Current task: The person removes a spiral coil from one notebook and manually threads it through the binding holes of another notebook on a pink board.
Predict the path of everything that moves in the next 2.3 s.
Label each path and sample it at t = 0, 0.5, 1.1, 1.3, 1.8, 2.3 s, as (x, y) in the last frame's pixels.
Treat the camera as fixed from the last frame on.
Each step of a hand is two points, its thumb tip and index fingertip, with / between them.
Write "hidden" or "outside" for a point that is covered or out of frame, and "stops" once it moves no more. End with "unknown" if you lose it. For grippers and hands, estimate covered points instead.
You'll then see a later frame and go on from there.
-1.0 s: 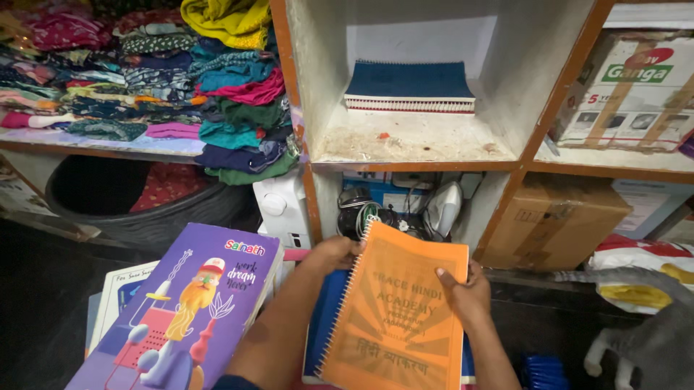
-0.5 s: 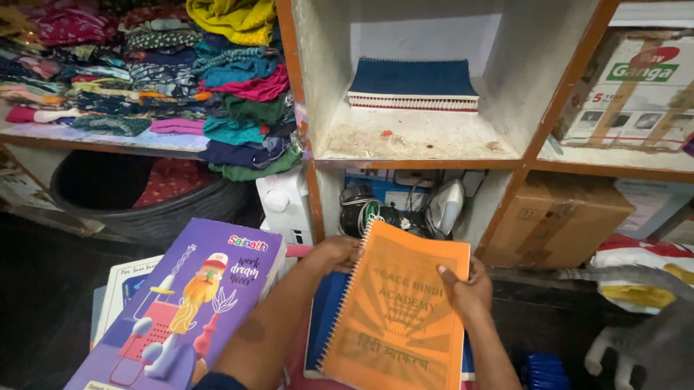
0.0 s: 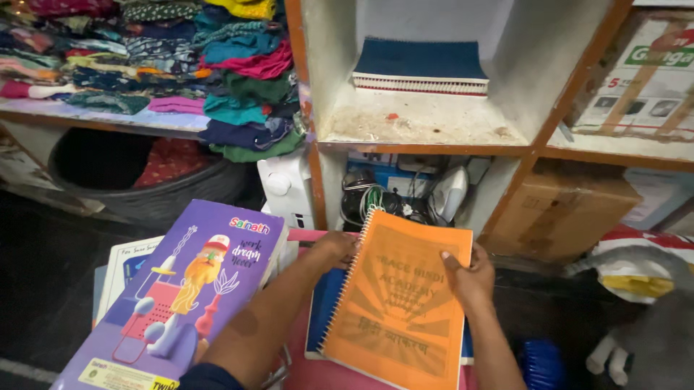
orange spiral-bound notebook: (401, 298) (403, 301) (396, 289) (399, 289) (408, 292) (425, 294)
left hand: (363, 245)/(364, 247) (360, 255)/(363, 250) (361, 242)/(367, 231) (369, 240)/(382, 222) (389, 243)/(383, 232) (388, 233)/(357, 198)
right hand: (446, 255)/(462, 242) (449, 254)/(467, 242) (417, 240)/(421, 208) (401, 229)/(398, 213) (417, 239)/(421, 229) (433, 243)/(443, 228)

